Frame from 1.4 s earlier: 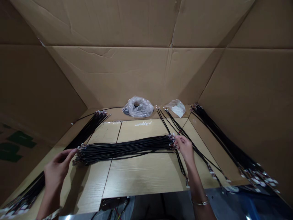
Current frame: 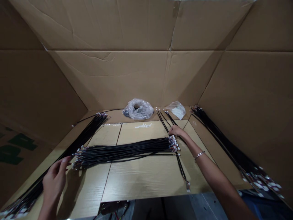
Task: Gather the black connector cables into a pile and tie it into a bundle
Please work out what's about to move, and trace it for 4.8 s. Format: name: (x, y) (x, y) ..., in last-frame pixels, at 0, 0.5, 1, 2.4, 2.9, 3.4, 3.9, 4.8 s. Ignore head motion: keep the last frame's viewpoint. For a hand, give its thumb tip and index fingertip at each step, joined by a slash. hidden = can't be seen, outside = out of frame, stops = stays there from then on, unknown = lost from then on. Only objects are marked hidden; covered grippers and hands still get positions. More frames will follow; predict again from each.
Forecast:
black cable with white connectors: hidden (173, 131) (175, 132) (182, 135) (147, 148) (131, 144) (126, 144) hidden
left hand: (68, 159)/(71, 160) (67, 161)/(71, 163) (68, 163)/(71, 163) (140, 161)/(142, 158) (97, 162)/(99, 156) (81, 151)/(80, 152) (79, 148)/(76, 151) unknown

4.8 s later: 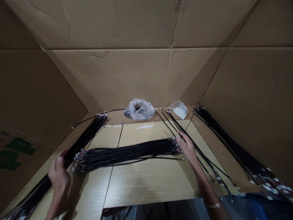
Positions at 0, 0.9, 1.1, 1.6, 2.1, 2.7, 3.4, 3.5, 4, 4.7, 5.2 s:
black cable with white connectors: (174, 136) (174, 136) (174, 136) (174, 136) (174, 136) (174, 136) (175, 134) (176, 132) (177, 123) (197, 123) (188, 129)
right hand: (176, 139)/(175, 132) (166, 151)/(160, 143) (166, 150)/(159, 143) (165, 152)/(159, 143) (163, 154)/(157, 143) (152, 157)/(149, 142) (168, 133)/(169, 130) (171, 132)/(172, 133) (182, 130)/(174, 125) (202, 115)/(205, 113) (195, 124)/(198, 123)

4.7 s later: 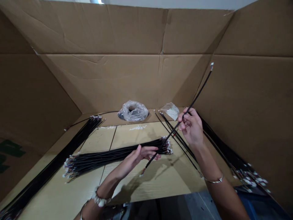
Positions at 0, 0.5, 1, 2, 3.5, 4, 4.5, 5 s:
black cable with white connectors: (180, 122) (174, 128) (128, 146) (121, 149) hidden hidden hidden hidden
black cable with white connectors: (174, 137) (174, 137) (174, 137) (174, 137) (175, 123) (170, 135) (145, 147) (122, 148)
left hand: (142, 145)/(158, 150) (140, 156)/(142, 153) (83, 161)/(82, 161) (66, 161)/(66, 161) (112, 156)/(119, 153) (144, 161)/(146, 167) (96, 161)/(93, 161) (71, 157)/(66, 160)
right hand: (183, 114)/(186, 113) (179, 123)/(183, 122) (173, 135)/(172, 135) (168, 140)/(168, 139) (174, 121)/(174, 119) (171, 133)/(171, 133) (188, 132)/(188, 132) (171, 134)/(172, 136)

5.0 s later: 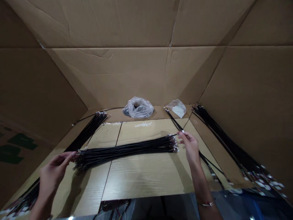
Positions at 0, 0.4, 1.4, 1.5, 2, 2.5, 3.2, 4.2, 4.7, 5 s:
black cable with white connectors: hidden hidden (187, 131) (195, 126) (176, 124) (176, 134) (135, 147) hidden hidden hidden
black cable with white connectors: hidden hidden hidden hidden hidden hidden hidden (186, 134) (186, 133) (198, 117)
left hand: (80, 152)/(75, 154) (78, 152)/(73, 155) (64, 157)/(63, 157) (64, 155)/(63, 154) (135, 154)/(141, 150) (140, 159)/(140, 166) (86, 155)/(82, 156) (73, 155)/(71, 156) (95, 163)/(94, 159) (97, 162)/(96, 157)
right hand: (179, 132)/(180, 134) (173, 136)/(174, 139) (183, 127)/(184, 130) (189, 119)/(191, 121) (174, 124)/(174, 124) (175, 133)/(176, 134) (187, 134)/(190, 134) (184, 133)/(182, 134) (183, 133)/(182, 135) (196, 114)/(195, 116)

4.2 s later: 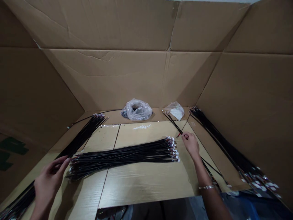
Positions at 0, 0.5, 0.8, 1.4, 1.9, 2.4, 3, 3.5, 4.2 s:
black cable with white connectors: (185, 136) (185, 136) (197, 120) (171, 139) (165, 144) (141, 151) (132, 162) (129, 183) (148, 160)
left hand: (69, 159)/(66, 161) (92, 168)/(92, 164) (94, 167)/(93, 161) (141, 165)/(145, 159) (123, 164)/(124, 161) (93, 173)/(95, 167) (98, 174)/(95, 170) (175, 163)/(174, 160) (98, 182)/(99, 180)
right hand: (182, 135)/(181, 137) (182, 135)/(180, 137) (194, 116)/(194, 119) (178, 131)/(177, 129) (187, 131)/(187, 129) (193, 135)/(192, 135) (189, 143)/(186, 142) (186, 153)/(182, 152) (204, 143)/(201, 142)

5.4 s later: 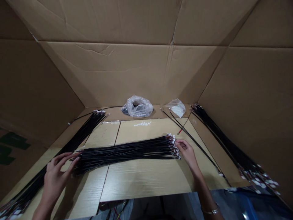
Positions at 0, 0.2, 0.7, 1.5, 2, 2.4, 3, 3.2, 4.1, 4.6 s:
black cable with white connectors: (190, 136) (190, 136) (199, 123) (169, 145) (155, 147) (141, 152) (125, 151) (124, 151) hidden hidden
black cable with white connectors: (196, 142) (196, 142) (196, 142) (196, 142) (196, 142) (196, 142) (196, 142) (196, 142) (196, 141) (202, 125)
left hand: (78, 159)/(78, 156) (76, 160)/(75, 158) (82, 162)/(82, 158) (143, 160)/(144, 158) (120, 166)/(122, 162) (90, 168)/(85, 168) (69, 160)/(67, 163) (73, 159)/(70, 163) (66, 165)/(64, 167) (111, 160)/(113, 153)
right hand: (176, 142)/(176, 143) (187, 137)/(186, 137) (197, 123)/(197, 124) (171, 140)/(169, 139) (184, 136)/(181, 135) (197, 139)/(197, 139) (176, 143)/(178, 145) (174, 144)/(176, 147) (194, 139)/(193, 140) (192, 130)/(192, 128)

